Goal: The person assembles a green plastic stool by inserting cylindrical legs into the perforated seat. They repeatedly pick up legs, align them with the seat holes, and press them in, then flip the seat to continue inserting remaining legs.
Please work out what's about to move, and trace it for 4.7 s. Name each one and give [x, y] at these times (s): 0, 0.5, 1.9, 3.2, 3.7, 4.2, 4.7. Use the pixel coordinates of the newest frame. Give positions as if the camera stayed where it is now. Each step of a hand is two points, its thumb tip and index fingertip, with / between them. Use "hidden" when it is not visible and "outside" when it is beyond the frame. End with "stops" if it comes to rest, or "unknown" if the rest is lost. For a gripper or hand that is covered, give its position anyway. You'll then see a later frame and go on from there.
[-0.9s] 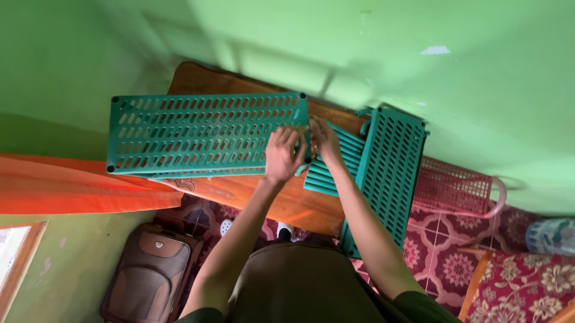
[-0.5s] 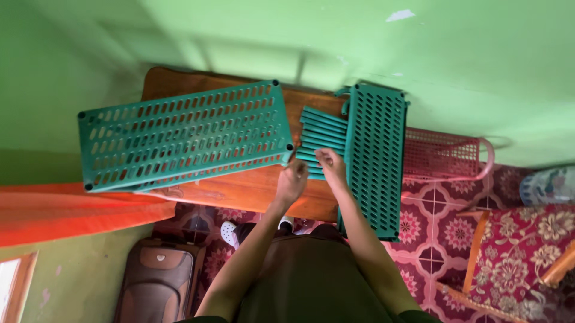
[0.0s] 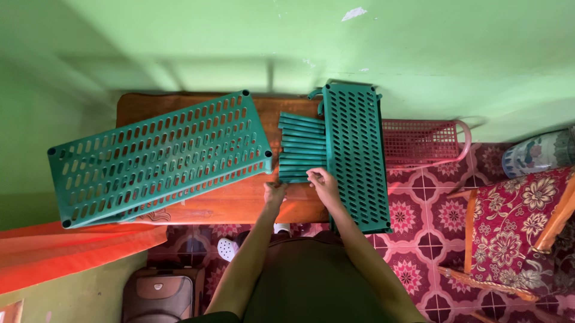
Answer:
green plastic tube leg: [296, 180] [298, 176] [237, 66] [245, 78] [249, 79] [241, 69] [241, 69]
left hand: [287, 181]/[277, 182] [290, 175]/[284, 173] [241, 92]/[241, 83] [249, 99]/[244, 90] [250, 97]/[247, 92] [264, 115]/[258, 116] [301, 173]/[295, 171]
right hand: [310, 175]/[308, 172] [305, 173]/[306, 168] [229, 53]/[231, 62] [233, 63]/[243, 81] [232, 56]/[242, 75] [282, 117]/[285, 119] [313, 161]/[315, 165]

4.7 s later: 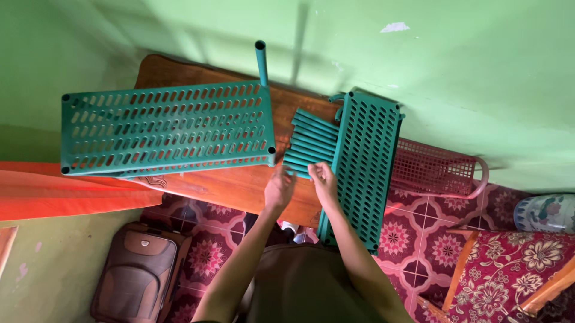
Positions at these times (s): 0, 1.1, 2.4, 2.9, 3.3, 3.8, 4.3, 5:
green plastic tube leg: [304, 175] [292, 177] [138, 139] [135, 139] [67, 97] [68, 89] [68, 92] [70, 106]
left hand: [295, 176]/[290, 172] [281, 171]/[275, 166] [34, 159]/[13, 157] [53, 162]/[52, 164] [41, 141]/[23, 123] [50, 118]/[33, 101] [42, 99]/[29, 95] [50, 124]/[23, 108]
right hand: [309, 167]/[311, 171] [292, 173]/[288, 171] [84, 132]/[89, 133] [72, 129]/[79, 131] outside outside [2, 84]/[5, 80] [15, 101]/[17, 93]

